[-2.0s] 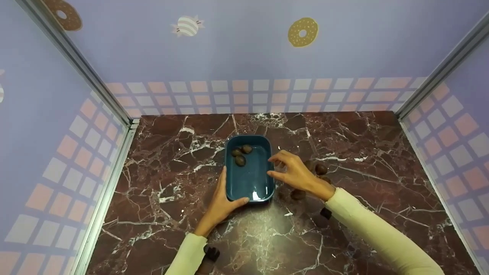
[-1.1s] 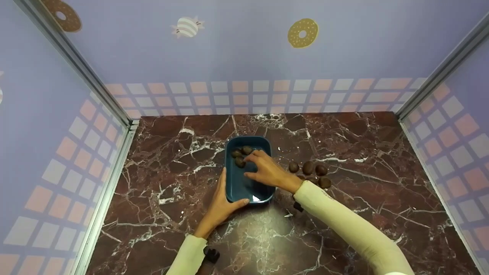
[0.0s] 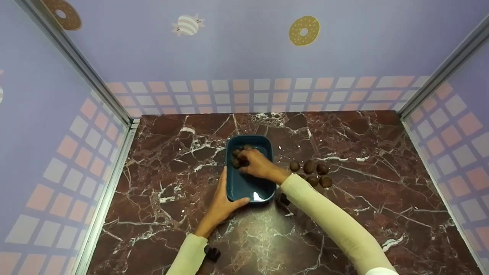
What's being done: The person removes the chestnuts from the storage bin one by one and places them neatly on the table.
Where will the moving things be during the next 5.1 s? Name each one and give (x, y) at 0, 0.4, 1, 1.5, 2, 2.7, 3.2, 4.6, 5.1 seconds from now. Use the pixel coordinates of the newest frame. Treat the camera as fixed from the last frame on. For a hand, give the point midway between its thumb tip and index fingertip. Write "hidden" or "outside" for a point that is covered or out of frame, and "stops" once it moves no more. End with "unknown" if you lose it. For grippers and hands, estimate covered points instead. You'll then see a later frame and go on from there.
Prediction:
brown chestnut: (236, 163) (235, 171) (240, 170) (250, 169) (264, 167) (285, 166) (297, 174) (312, 191) (314, 194)
right hand: (236, 163) (234, 168) (237, 167) (247, 166) (260, 164) (281, 165) (293, 172) (309, 187) (310, 191)

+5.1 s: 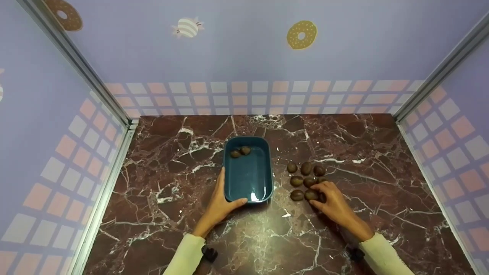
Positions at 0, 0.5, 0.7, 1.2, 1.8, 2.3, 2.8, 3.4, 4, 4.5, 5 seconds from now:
right hand: (307, 192) (309, 193) (308, 192) (308, 192) (298, 182) (285, 174) (271, 166) (259, 161) (247, 157) (243, 151) (242, 152)

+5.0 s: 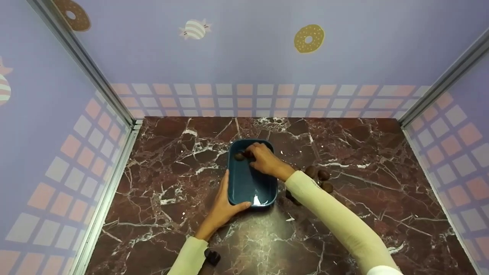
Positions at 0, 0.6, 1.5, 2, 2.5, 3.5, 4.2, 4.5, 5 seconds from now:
brown chestnut: (248, 154) (252, 158) (262, 168) (273, 169) (286, 171) (309, 176) (322, 186) (324, 194) (328, 198)
right hand: (246, 154) (251, 163) (260, 167) (270, 168) (284, 170) (306, 176) (319, 184) (320, 191) (326, 196)

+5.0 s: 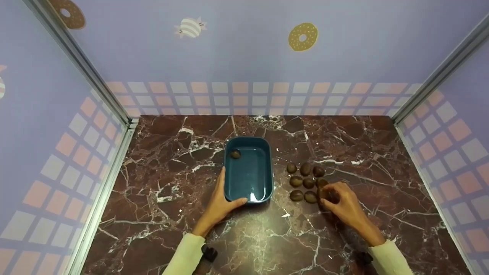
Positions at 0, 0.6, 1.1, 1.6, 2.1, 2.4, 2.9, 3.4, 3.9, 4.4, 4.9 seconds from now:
right hand: (321, 192) (322, 193) (322, 193) (319, 186) (298, 179) (288, 176) (270, 170) (257, 165) (249, 162) (241, 156) (236, 153)

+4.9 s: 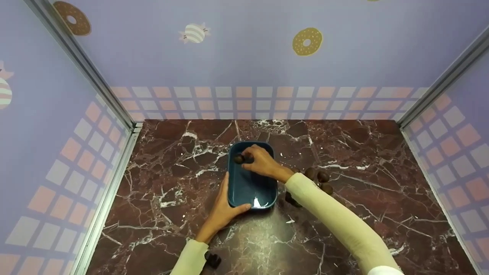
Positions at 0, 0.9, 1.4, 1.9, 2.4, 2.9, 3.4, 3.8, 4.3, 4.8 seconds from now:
brown chestnut: (238, 159) (238, 159) (237, 166) (241, 171) (250, 177) (261, 177) (281, 173) (289, 169) (304, 166) (326, 175)
right hand: (240, 158) (235, 157) (234, 164) (239, 169) (247, 175) (258, 174) (277, 170) (286, 167) (302, 164) (326, 170)

